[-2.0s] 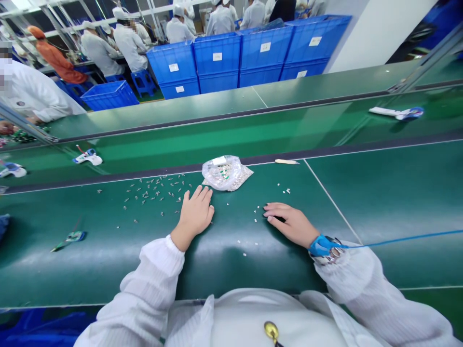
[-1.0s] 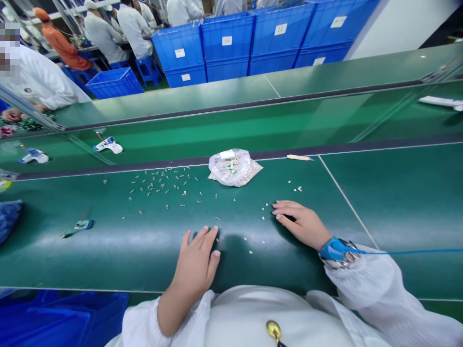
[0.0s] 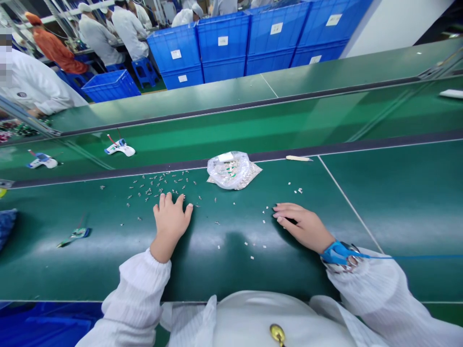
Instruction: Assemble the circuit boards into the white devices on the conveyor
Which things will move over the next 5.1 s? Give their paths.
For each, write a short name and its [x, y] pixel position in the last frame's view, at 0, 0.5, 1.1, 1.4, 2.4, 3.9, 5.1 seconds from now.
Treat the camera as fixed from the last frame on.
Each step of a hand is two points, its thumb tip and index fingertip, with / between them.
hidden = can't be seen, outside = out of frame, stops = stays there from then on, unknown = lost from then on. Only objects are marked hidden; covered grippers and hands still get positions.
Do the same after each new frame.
left hand: [188, 206]/[182, 195] [189, 205]/[182, 194] [186, 211]/[180, 201] [184, 209]/[177, 199] [196, 210]/[194, 197] [247, 267]/[246, 238] unknown
right hand: [278, 216]/[273, 218] [277, 216]/[272, 218] [277, 216]/[273, 218] [277, 215]/[272, 218] [277, 216]/[272, 217] [276, 215]/[270, 216] [276, 195]/[266, 179]

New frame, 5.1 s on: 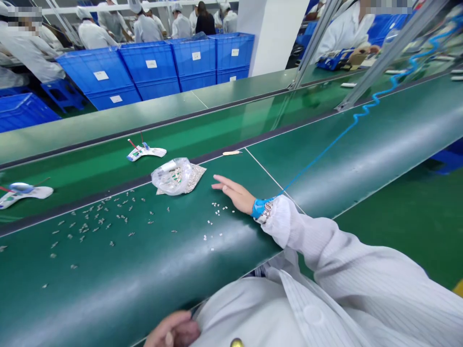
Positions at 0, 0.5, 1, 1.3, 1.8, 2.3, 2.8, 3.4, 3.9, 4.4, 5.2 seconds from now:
small white plastic pieces: [217, 211] [212, 236] [198, 262] [189, 267] [180, 330] [175, 336] [157, 192] hidden hidden hidden hidden
white device shell with wired circuit board: [146, 151] [146, 151] [146, 151] [146, 151] [146, 151] [146, 151] [146, 151] [200, 134] [204, 142] [181, 164] [170, 178]
right hand: [220, 189]/[210, 178] [209, 209]/[196, 207] [192, 236]/[180, 236] [176, 252]/[166, 255] [148, 324]/[142, 342] [165, 267]/[169, 274] [225, 197]/[224, 203] [205, 135]/[207, 132] [201, 159]/[201, 162] [185, 170]/[177, 195] [167, 158]/[164, 160]

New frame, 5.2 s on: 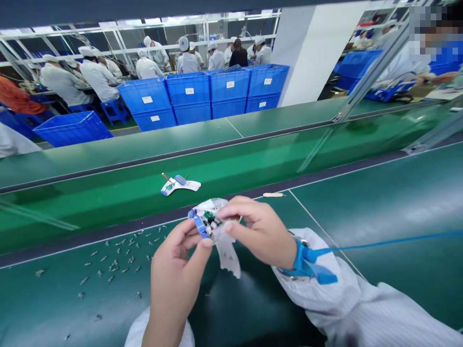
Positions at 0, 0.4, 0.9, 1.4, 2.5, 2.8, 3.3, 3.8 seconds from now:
white device shell with wired circuit board: [219, 236] [228, 235] [233, 236] [238, 244] [253, 233] [256, 224] [248, 224] [236, 226]
left hand: [209, 232]/[203, 218] [213, 233]/[205, 222] [214, 238]/[207, 224] [200, 231]/[205, 219] [218, 245]/[217, 223] [223, 249]/[223, 223] [229, 262]/[218, 236] [216, 249]/[203, 227]
right hand: [224, 219]/[219, 219] [215, 228]/[217, 231] [214, 234]/[215, 242] [228, 221]/[212, 217] [232, 238]/[244, 258] [235, 239]/[254, 257] [239, 246]/[265, 249] [223, 238]/[223, 252]

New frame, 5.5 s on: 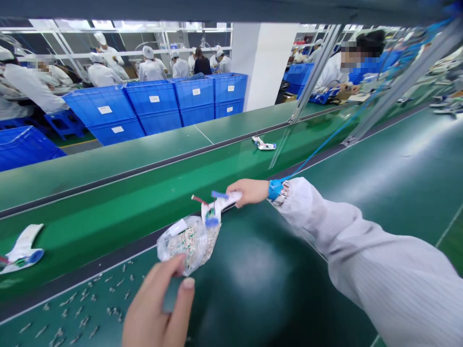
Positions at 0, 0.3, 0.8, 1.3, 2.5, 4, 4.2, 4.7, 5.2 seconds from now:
white device shell with wired circuit board: [219, 205] outside [185, 315] [177, 308] [162, 295] [160, 318] [167, 317] [179, 318] [217, 173]
right hand: [234, 204]/[230, 200] [245, 271]/[238, 286] [211, 254]/[189, 242] [179, 264]/[195, 274] [184, 252]/[189, 274] [179, 280]/[181, 313] [186, 292]/[175, 317] [198, 298]/[194, 330] [196, 173]/[197, 168]

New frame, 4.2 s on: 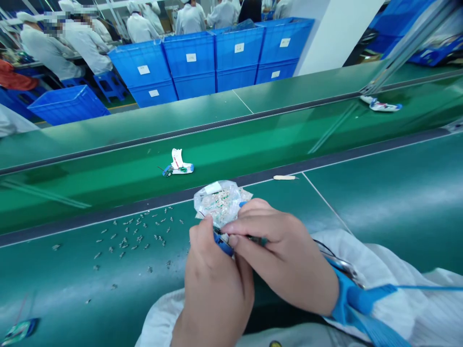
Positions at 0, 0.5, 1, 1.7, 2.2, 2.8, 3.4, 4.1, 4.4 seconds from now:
white device shell with wired circuit board: [233, 238] [237, 244] [262, 138] [329, 120] stops
white device shell with wired circuit board: [179, 165] [179, 165] [179, 165] [208, 167] hidden [238, 250] [229, 249] [240, 258] [203, 211]
left hand: [230, 245]/[214, 216] [232, 247]/[221, 215] [238, 242]/[231, 211] [197, 214]/[180, 188] [215, 237]/[196, 199] [224, 239]/[218, 211] [227, 241]/[221, 229] [239, 252]/[245, 244] [211, 224]/[197, 212]
right hand: [232, 231]/[223, 247] [242, 240]/[238, 260] [234, 138]/[235, 133] [218, 164]/[212, 163] [277, 222]/[252, 216] [269, 223]/[248, 219] [217, 244]/[232, 247] [219, 233]/[228, 240] [216, 203]/[220, 220]

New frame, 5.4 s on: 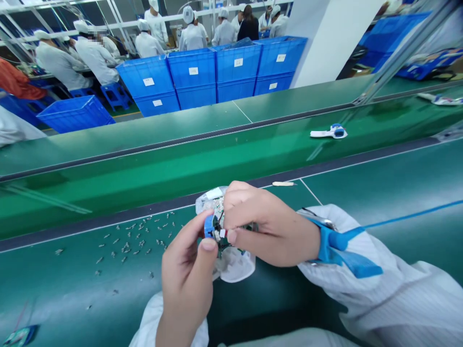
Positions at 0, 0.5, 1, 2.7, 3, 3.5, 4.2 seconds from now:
white device shell with wired circuit board: [230, 251] [233, 254] [231, 255] [221, 259] [217, 256] [213, 241] [212, 248]
left hand: [209, 235]/[210, 211] [214, 241]/[217, 216] [214, 240]/[219, 216] [237, 261]/[220, 227] [231, 257]/[206, 224] [220, 244]/[198, 220] [218, 251]/[210, 229]
right hand: [225, 228]/[243, 249] [235, 233]/[265, 252] [240, 236]/[270, 249] [235, 262]/[270, 267] [224, 250]/[263, 266] [227, 237]/[222, 260] [226, 252]/[217, 267]

